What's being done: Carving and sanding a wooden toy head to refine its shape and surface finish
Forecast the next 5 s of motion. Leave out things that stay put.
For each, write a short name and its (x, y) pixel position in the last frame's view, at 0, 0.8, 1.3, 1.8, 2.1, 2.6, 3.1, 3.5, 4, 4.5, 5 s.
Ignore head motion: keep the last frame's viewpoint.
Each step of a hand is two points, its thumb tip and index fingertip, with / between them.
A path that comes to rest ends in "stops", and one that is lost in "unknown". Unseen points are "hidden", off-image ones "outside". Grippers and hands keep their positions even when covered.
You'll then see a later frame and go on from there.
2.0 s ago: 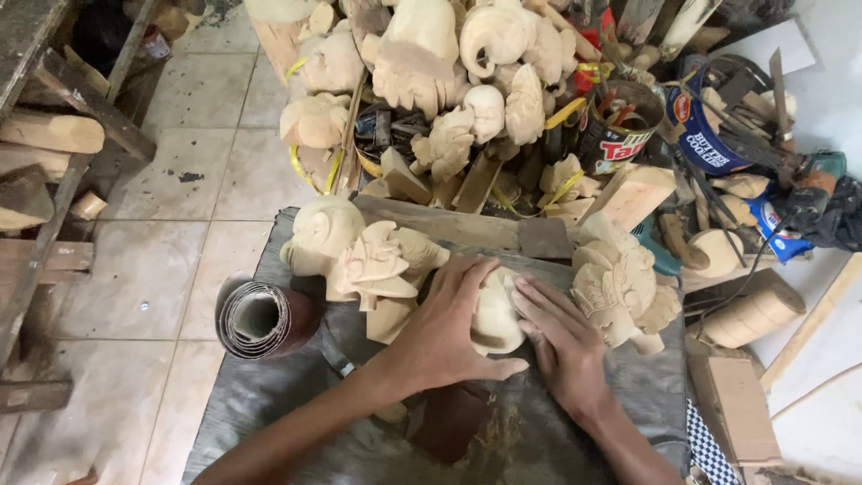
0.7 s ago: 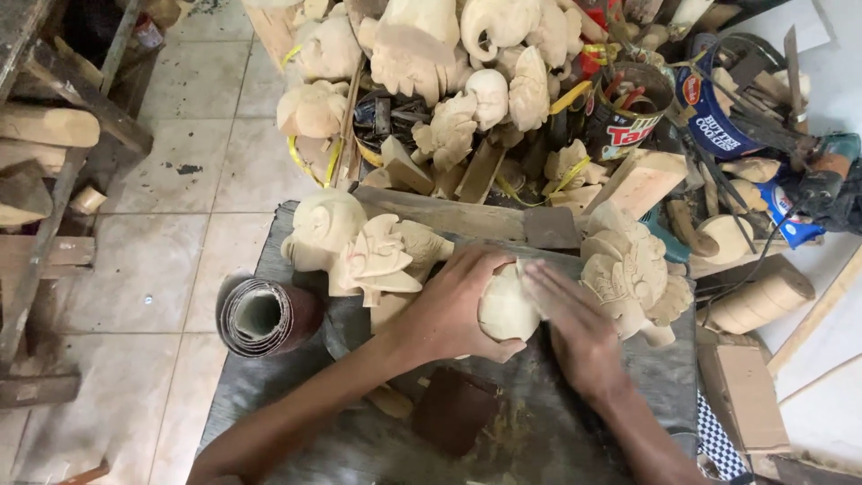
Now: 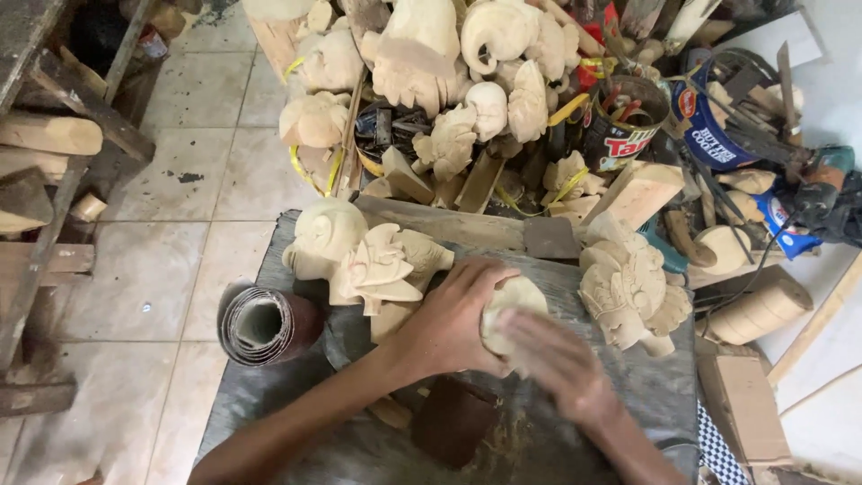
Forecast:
small folded sandpaper piece: (504, 327) (495, 339) (522, 301) (508, 323) (505, 338) (504, 322) (514, 313) (511, 319) (519, 315) (526, 297) (522, 294)
left hand: (509, 371)/(515, 267) (506, 367)/(519, 274) (515, 371)/(514, 272) (511, 354)/(504, 262) (500, 360)/(506, 264) (520, 365)/(511, 264) (518, 361)/(507, 262) (520, 355)/(505, 258) (515, 355)/(504, 262) (513, 360)/(505, 261) (514, 352)/(504, 260)
right hand: (505, 364)/(500, 343) (496, 359)/(486, 342) (538, 340)/(522, 312) (524, 359)/(504, 323) (500, 364)/(491, 346) (513, 364)/(499, 349) (521, 350)/(507, 321) (529, 359)/(505, 326) (529, 352)/(507, 322) (532, 324)/(515, 307) (540, 333)/(521, 300)

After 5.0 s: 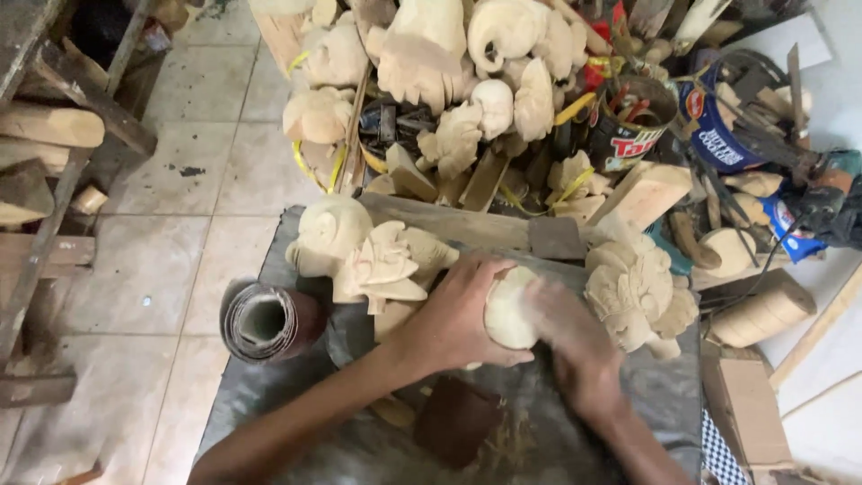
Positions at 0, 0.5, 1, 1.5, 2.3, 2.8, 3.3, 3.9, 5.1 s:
small folded sandpaper piece: (531, 296) (523, 308) (510, 322) (514, 331) (513, 326) (519, 332) (511, 330) (573, 304) (557, 288)
left hand: (521, 355)/(512, 262) (525, 361)/(515, 264) (527, 364)/(516, 268) (527, 370)/(521, 274) (529, 361)/(514, 266) (519, 358)/(510, 265) (527, 363)/(507, 257) (518, 353)/(520, 260) (528, 359)/(504, 244)
right hand: (548, 337)/(529, 303) (545, 350)/(518, 321) (529, 348)/(513, 325) (535, 362)/(514, 335) (519, 356)/(510, 341) (526, 355)/(509, 339) (534, 366)/(510, 347) (580, 316)/(570, 292) (561, 313)/(556, 285)

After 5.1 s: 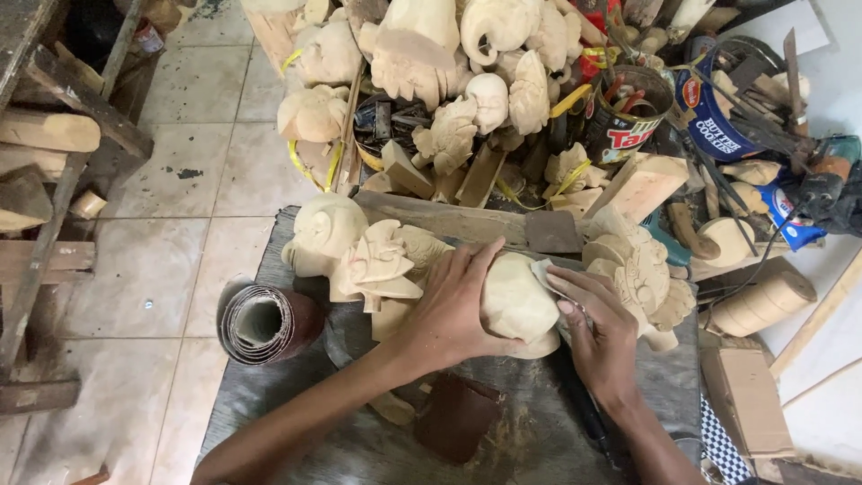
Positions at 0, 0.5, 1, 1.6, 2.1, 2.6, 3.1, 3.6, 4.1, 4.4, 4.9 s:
rounded pale wooden toy head: (519, 302) (516, 297) (523, 303) (521, 296) (521, 293) (519, 294) (515, 287) (513, 283) (518, 311) (511, 305) (508, 302)
small folded sandpaper piece: (550, 280) (575, 287) (557, 293) (560, 295) (561, 289) (556, 291) (555, 290) (536, 305) (563, 317) (539, 301) (512, 336)
left hand: (522, 351)/(496, 238) (523, 348)/(496, 239) (532, 353)/(516, 253) (527, 349)/(508, 241) (530, 344)/(510, 242) (528, 343)/(506, 242) (523, 336)/(498, 236) (522, 338)/(492, 230) (518, 370)/(506, 248) (516, 360)/(497, 242) (503, 370)/(505, 247)
right hand: (554, 305)/(548, 278) (582, 304)/(568, 280) (566, 311)/(557, 285) (573, 312)/(558, 289) (555, 308)/(556, 288) (547, 317)/(551, 289) (563, 305)/(552, 282) (538, 329)/(527, 313) (571, 334)/(561, 306) (551, 329)/(541, 314) (506, 364)/(508, 345)

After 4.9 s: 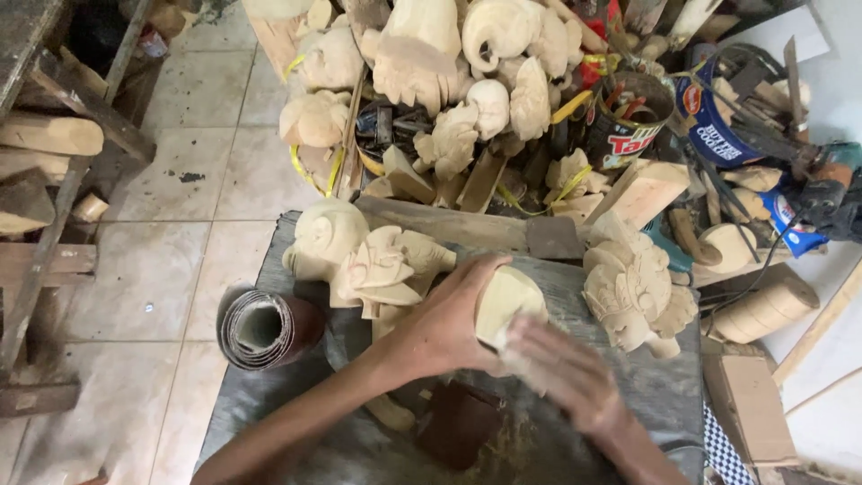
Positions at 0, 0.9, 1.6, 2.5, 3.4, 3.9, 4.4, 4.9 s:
rounded pale wooden toy head: (509, 309) (510, 316) (513, 328) (502, 326) (509, 327) (520, 322) (516, 307) (512, 308)
small folded sandpaper piece: (513, 342) (543, 294) (557, 290) (526, 315) (536, 309) (556, 312) (555, 296) (553, 301)
left hand: (504, 377)/(506, 253) (521, 374)/(511, 256) (509, 368)/(527, 277) (518, 359)/(497, 271) (520, 366)/(500, 274) (528, 366)/(522, 274) (525, 356)/(511, 260) (517, 361)/(507, 257)
right hand: (507, 370)/(509, 352) (557, 310)/(540, 290) (568, 305)/(557, 280) (533, 340)/(522, 320) (544, 333)/(536, 303) (564, 326)/(555, 294) (565, 313)/(554, 286) (562, 317)/(552, 280)

